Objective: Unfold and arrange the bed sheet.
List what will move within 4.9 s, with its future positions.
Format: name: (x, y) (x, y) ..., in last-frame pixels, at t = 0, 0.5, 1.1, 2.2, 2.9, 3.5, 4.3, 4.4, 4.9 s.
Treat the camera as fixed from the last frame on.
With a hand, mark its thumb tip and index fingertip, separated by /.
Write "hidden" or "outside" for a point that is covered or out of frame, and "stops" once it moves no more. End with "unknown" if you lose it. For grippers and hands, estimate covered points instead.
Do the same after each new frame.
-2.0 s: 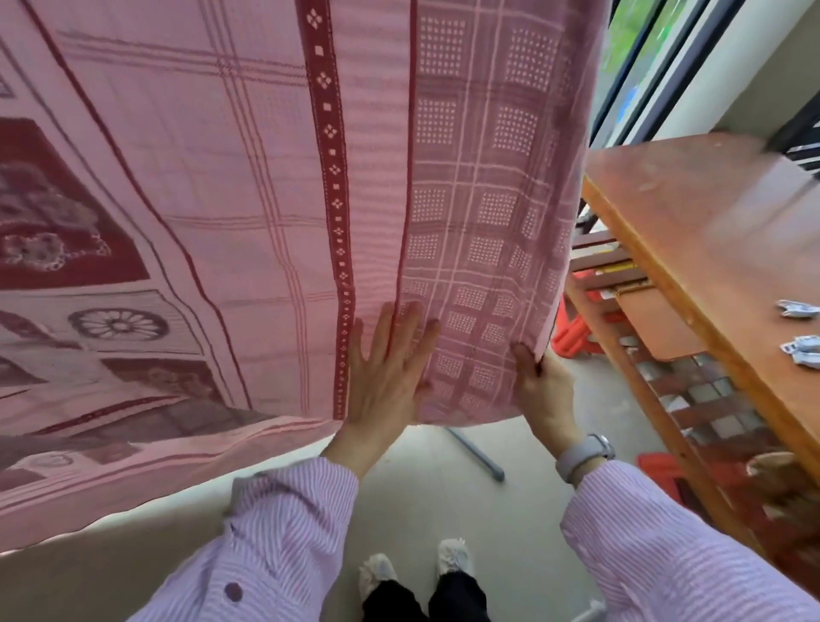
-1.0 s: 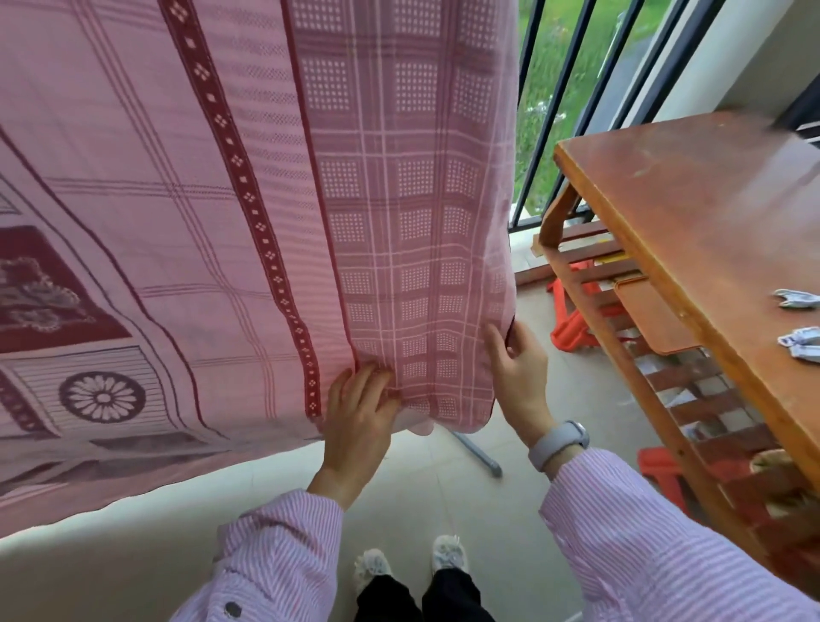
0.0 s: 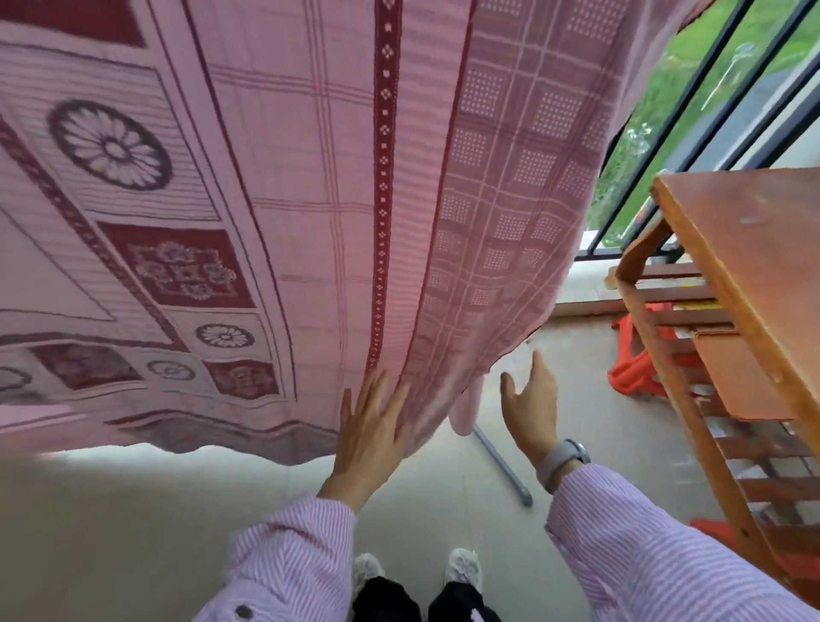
pink floral patterned bed sheet: (282, 218) (156, 143) (156, 143) (156, 143) outside outside outside outside outside
left hand: (404, 415)/(405, 374) (17, 485)/(5, 450) outside outside outside outside outside outside outside
right hand: (505, 372)/(533, 350) (143, 400)/(158, 365) outside outside outside outside outside outside outside

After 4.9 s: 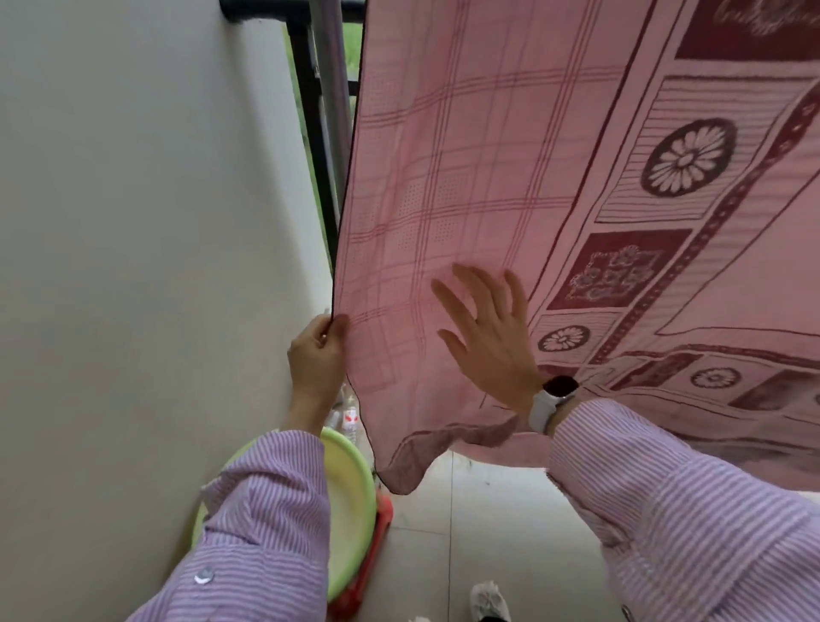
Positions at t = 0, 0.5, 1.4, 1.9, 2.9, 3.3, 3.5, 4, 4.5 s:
pink floral patterned bed sheet: (589, 231) (653, 230) (783, 221) (754, 232) outside outside outside outside outside
left hand: (340, 317)/(346, 335) (405, 319)/(366, 298) (664, 277)/(655, 282) (630, 323)/(628, 331) outside (803, 428)/(778, 394) (819, 331)/outside (682, 313)/(663, 283) outside
right hand: (443, 330)/(441, 278) (570, 347)/(584, 297) (787, 305)/outside (752, 319)/outside outside outside outside (804, 310)/(785, 274) (796, 36)/outside

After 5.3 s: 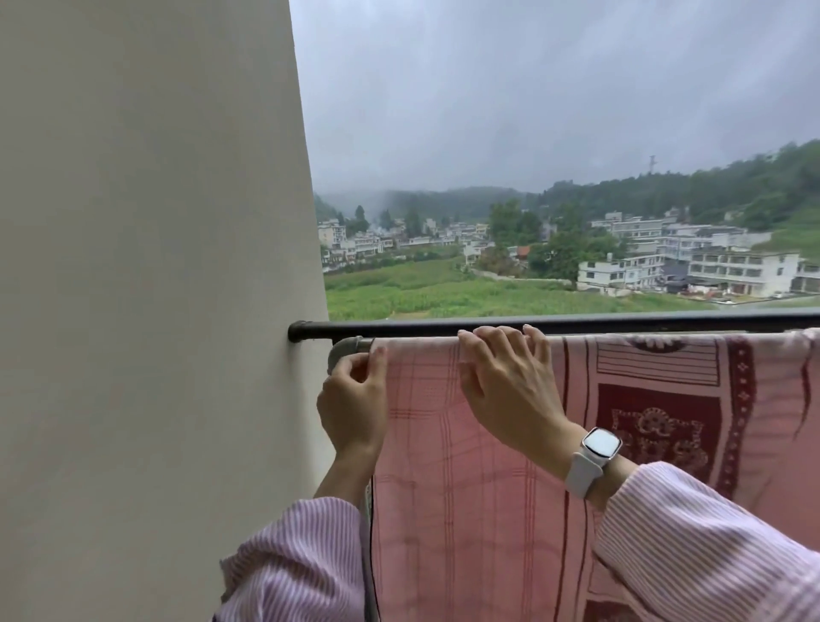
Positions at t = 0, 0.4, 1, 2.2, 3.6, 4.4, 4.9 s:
pink floral patterned bed sheet: (564, 500) (551, 486) (568, 485) (501, 474) (540, 488) outside outside
left hand: (379, 340)/(379, 356) (335, 316)/(340, 328) (339, 336)/(330, 322) (307, 324)/(310, 327) (393, 348)/(390, 332) (774, 341)/(739, 327) outside
right hand: (465, 362)/(465, 337) (437, 355)/(432, 323) (468, 362)/(461, 336) (388, 343)/(385, 326) (465, 354)/(458, 328) outside outside

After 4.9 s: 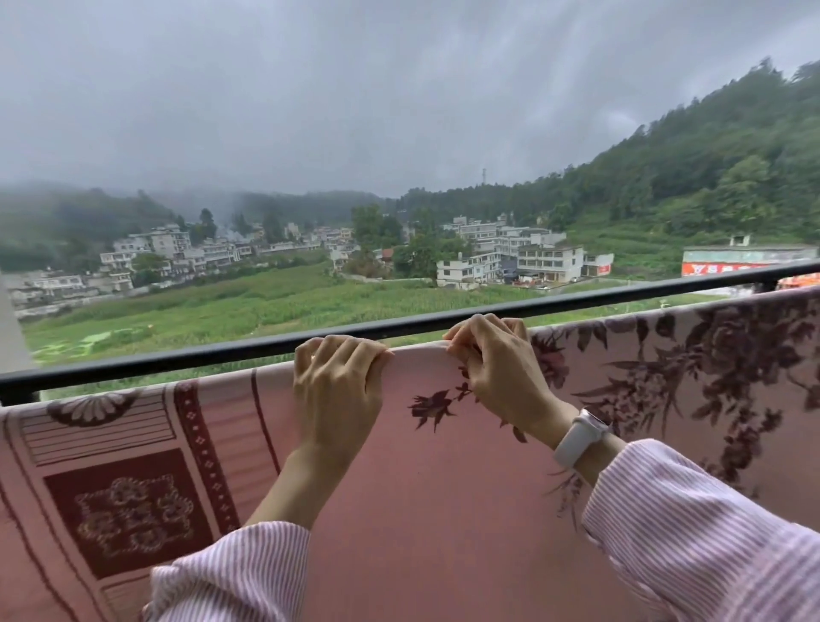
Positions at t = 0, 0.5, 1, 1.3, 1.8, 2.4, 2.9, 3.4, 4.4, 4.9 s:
pink floral patterned bed sheet: (429, 487) (424, 489) (431, 481) (464, 465) (625, 435) (736, 415) (752, 409) (796, 384) outside outside
left hand: (384, 348)/(381, 357) (397, 349)/(392, 353) (423, 356)/(413, 326) (427, 359)/(409, 341) (597, 351)/(602, 318) (704, 307)/(681, 303) (724, 315)/(702, 318) (737, 326)/(746, 293) outside outside
right hand: (455, 345)/(453, 348) (466, 339)/(462, 348) (482, 350)/(464, 329) (563, 337)/(554, 319) (685, 318)/(664, 302) (725, 308)/(729, 307) (771, 306)/(755, 305) (819, 302)/(807, 280) outside outside

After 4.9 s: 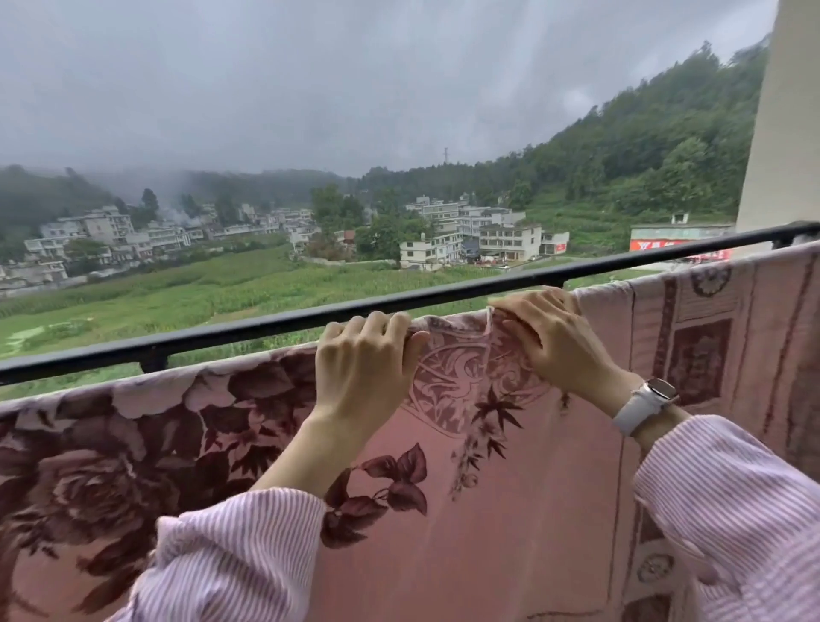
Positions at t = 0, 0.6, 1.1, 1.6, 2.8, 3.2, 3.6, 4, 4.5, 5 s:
pink floral patterned bed sheet: (429, 468) (529, 424) (618, 397) (639, 385) (788, 334) outside (818, 329) (775, 341) stops
left hand: (420, 331)/(399, 324) (518, 327)/(512, 299) (597, 300)/(578, 286) (631, 296)/(614, 288) (797, 246)/(781, 245) outside outside (760, 266)/(718, 255) (276, 562)/(216, 477) unknown
right hand: (503, 321)/(494, 301) (572, 314)/(570, 291) (642, 282)/(646, 286) (657, 276)/(656, 277) (816, 258)/(808, 243) outside outside (800, 270)/(780, 246) (450, 428)/(424, 377) unknown

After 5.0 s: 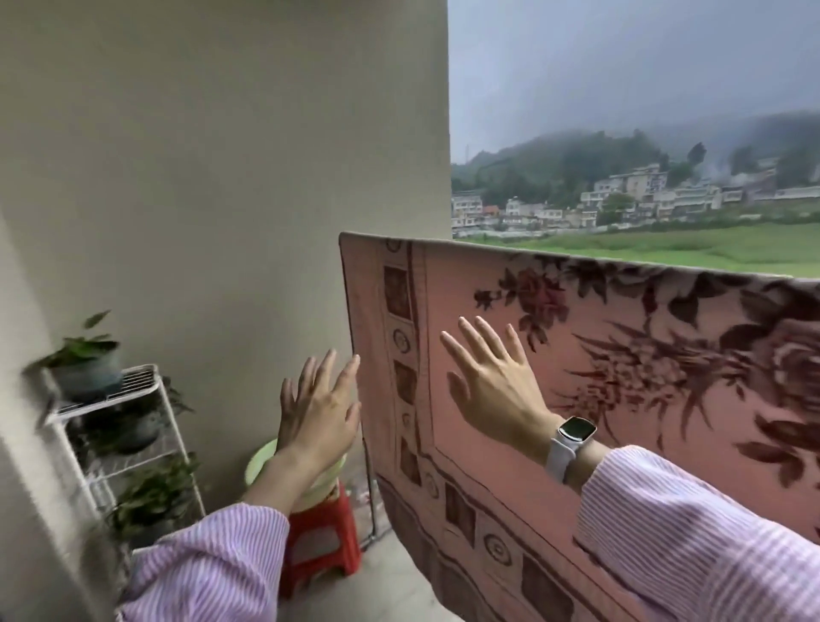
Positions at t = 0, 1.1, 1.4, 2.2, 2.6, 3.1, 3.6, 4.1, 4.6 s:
pink floral patterned bed sheet: (577, 410) (371, 288) (369, 287) (352, 282) (350, 280) (356, 279) (359, 283) (401, 324) (401, 324)
left hand: (359, 396)/(354, 348) (334, 240)/(335, 241) (339, 236)/(341, 241) (329, 236)/(326, 237) (327, 247)/(328, 250) (337, 231)/(339, 237) (336, 239)/(333, 231) (374, 337)/(382, 312) (520, 462)/(550, 433)
right hand: (449, 373)/(444, 328) (344, 224)/(347, 223) (345, 229)/(348, 229) (336, 231)/(336, 233) (331, 227)/(331, 226) (337, 234)/(340, 230) (349, 261)/(348, 248) (398, 341)/(403, 320) (554, 513)/(585, 479)

